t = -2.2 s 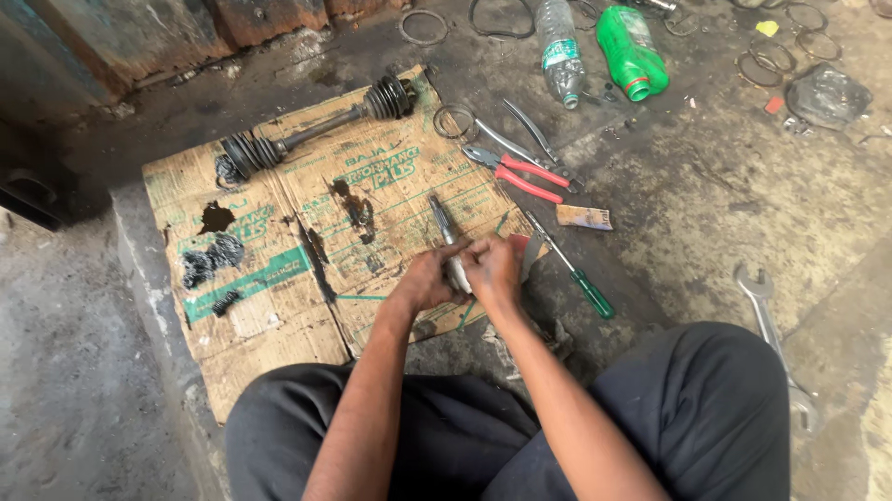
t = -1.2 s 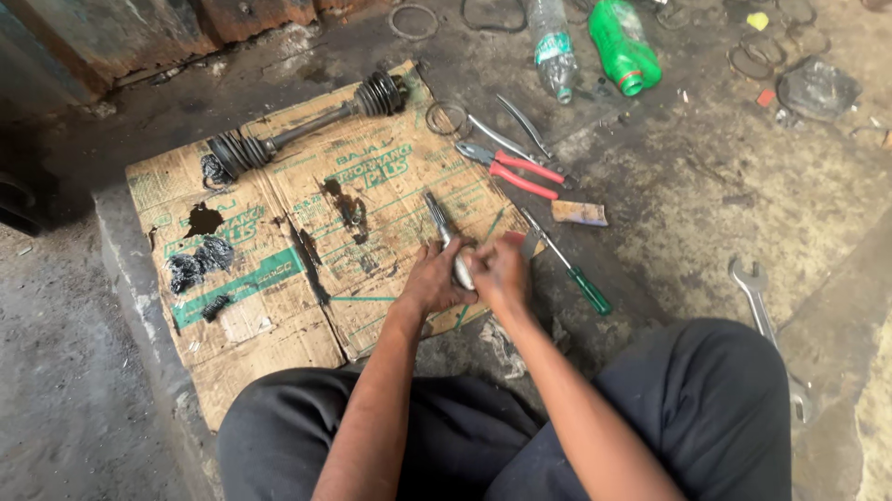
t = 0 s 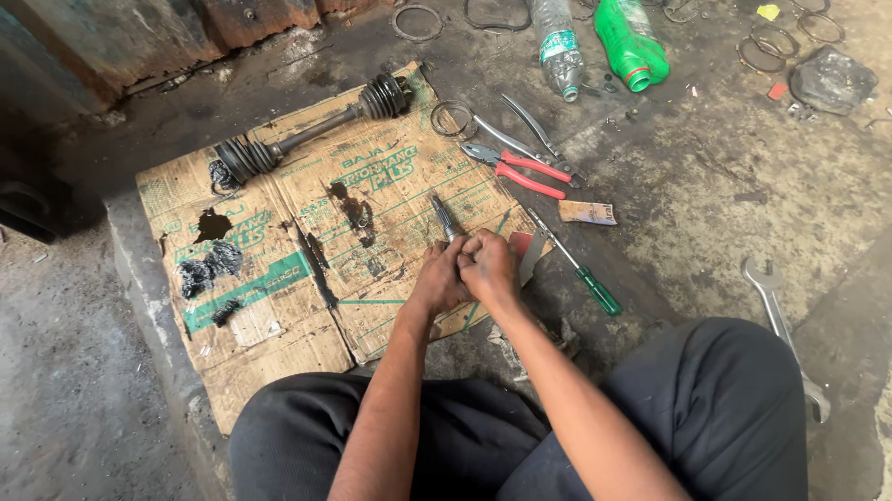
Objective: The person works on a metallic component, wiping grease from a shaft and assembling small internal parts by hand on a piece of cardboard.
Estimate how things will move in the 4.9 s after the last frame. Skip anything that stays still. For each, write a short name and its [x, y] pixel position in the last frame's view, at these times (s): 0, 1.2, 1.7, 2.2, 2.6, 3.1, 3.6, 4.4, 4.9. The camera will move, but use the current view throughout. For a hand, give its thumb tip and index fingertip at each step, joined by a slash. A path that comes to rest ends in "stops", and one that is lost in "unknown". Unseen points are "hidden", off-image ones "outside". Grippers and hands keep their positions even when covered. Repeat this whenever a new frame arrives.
right hand: [462, 258]/[470, 255] [480, 258]/[488, 257] [482, 268]/[492, 268] [480, 254]/[488, 252] [481, 250]/[487, 248] [481, 263]/[489, 262] [484, 264]/[487, 262] [479, 247]/[486, 245] [480, 254]/[488, 263]

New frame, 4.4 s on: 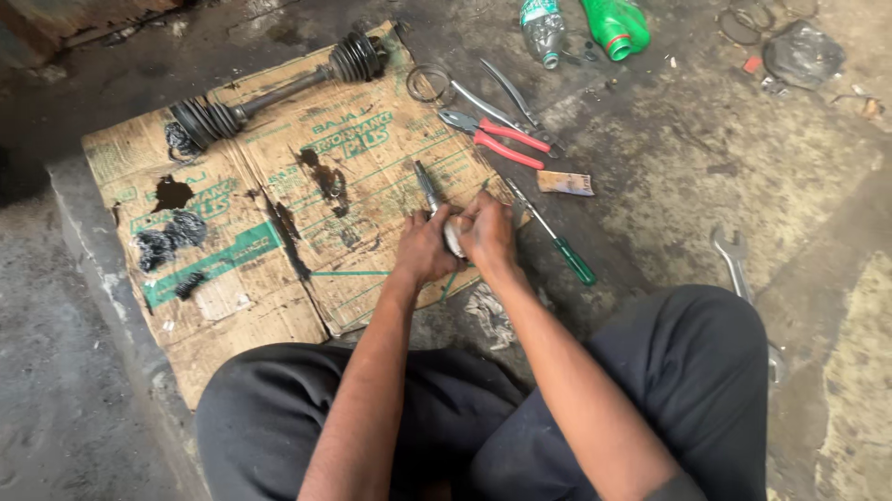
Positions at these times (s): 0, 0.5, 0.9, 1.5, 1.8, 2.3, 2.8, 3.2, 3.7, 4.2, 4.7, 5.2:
left hand: [463, 269]/[454, 211] [460, 265]/[451, 207] [463, 275]/[458, 212] [464, 273]/[458, 216] [468, 273]/[458, 215] [466, 241]/[451, 203] [468, 274]/[460, 216] [466, 268]/[458, 213] [469, 250]/[460, 210] [465, 257]/[456, 212] [469, 259]/[454, 208] [462, 268]/[453, 214]
right hand: [464, 219]/[471, 217] [465, 226]/[473, 235] [464, 241]/[468, 241] [463, 222]/[474, 220] [457, 225]/[466, 227] [457, 232]/[464, 222] [455, 227]/[466, 224] [457, 228]/[469, 227] [458, 227]/[472, 230] [458, 247]/[461, 238] [465, 237]/[474, 233] [457, 225]/[465, 231]

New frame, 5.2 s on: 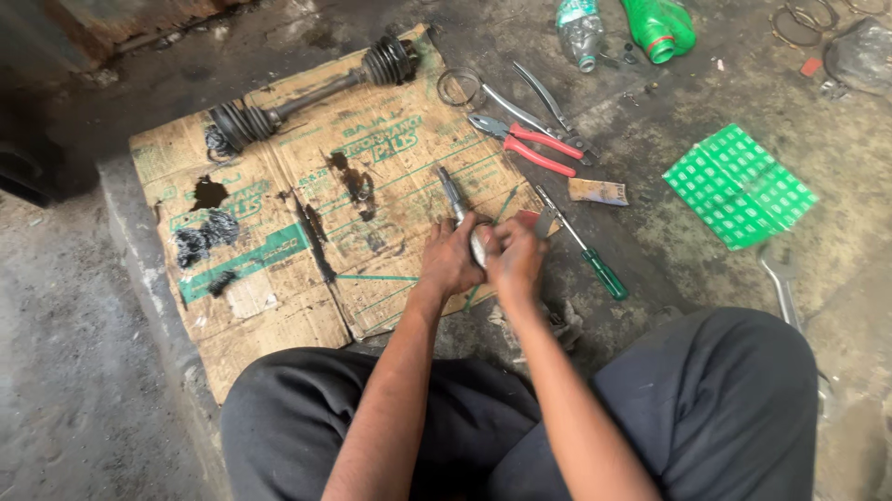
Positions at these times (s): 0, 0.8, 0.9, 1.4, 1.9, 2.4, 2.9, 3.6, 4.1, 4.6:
right hand: [485, 231]/[493, 237] [491, 228]/[498, 226] [492, 233]/[499, 229] [497, 244]/[505, 243] [494, 237]/[497, 234] [497, 251]/[501, 247] [488, 233]/[496, 231] [495, 240]/[503, 237] [492, 234]/[499, 232] [484, 244]/[491, 242]

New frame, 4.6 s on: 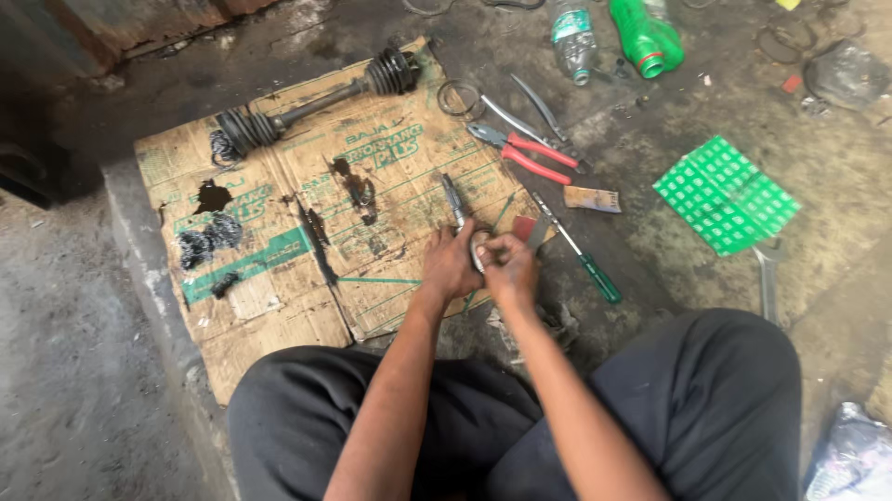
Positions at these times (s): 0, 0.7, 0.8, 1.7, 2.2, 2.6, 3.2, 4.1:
left hand: [490, 275]/[476, 220] [497, 274]/[488, 226] [494, 279]/[484, 228] [494, 259]/[483, 224] [487, 254]/[482, 222] [498, 264]/[483, 223] [497, 251]/[481, 222] [491, 278]/[475, 225]
right hand: [479, 250]/[486, 247] [484, 245]/[489, 243] [499, 238]/[505, 235] [485, 240]/[490, 238] [486, 250]/[481, 237] [489, 244]/[489, 236] [487, 234]/[495, 227] [481, 238]/[487, 235]

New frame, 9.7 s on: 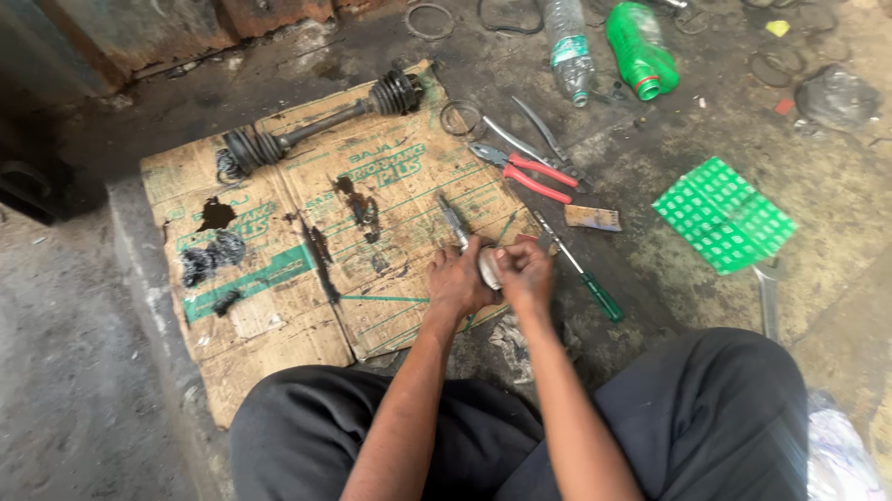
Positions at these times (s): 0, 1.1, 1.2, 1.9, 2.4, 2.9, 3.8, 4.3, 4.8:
left hand: [501, 298]/[486, 242] [503, 295]/[479, 236] [499, 297]/[483, 238] [504, 293]/[485, 240] [508, 293]/[488, 242] [506, 277]/[481, 238] [493, 292]/[482, 237] stops

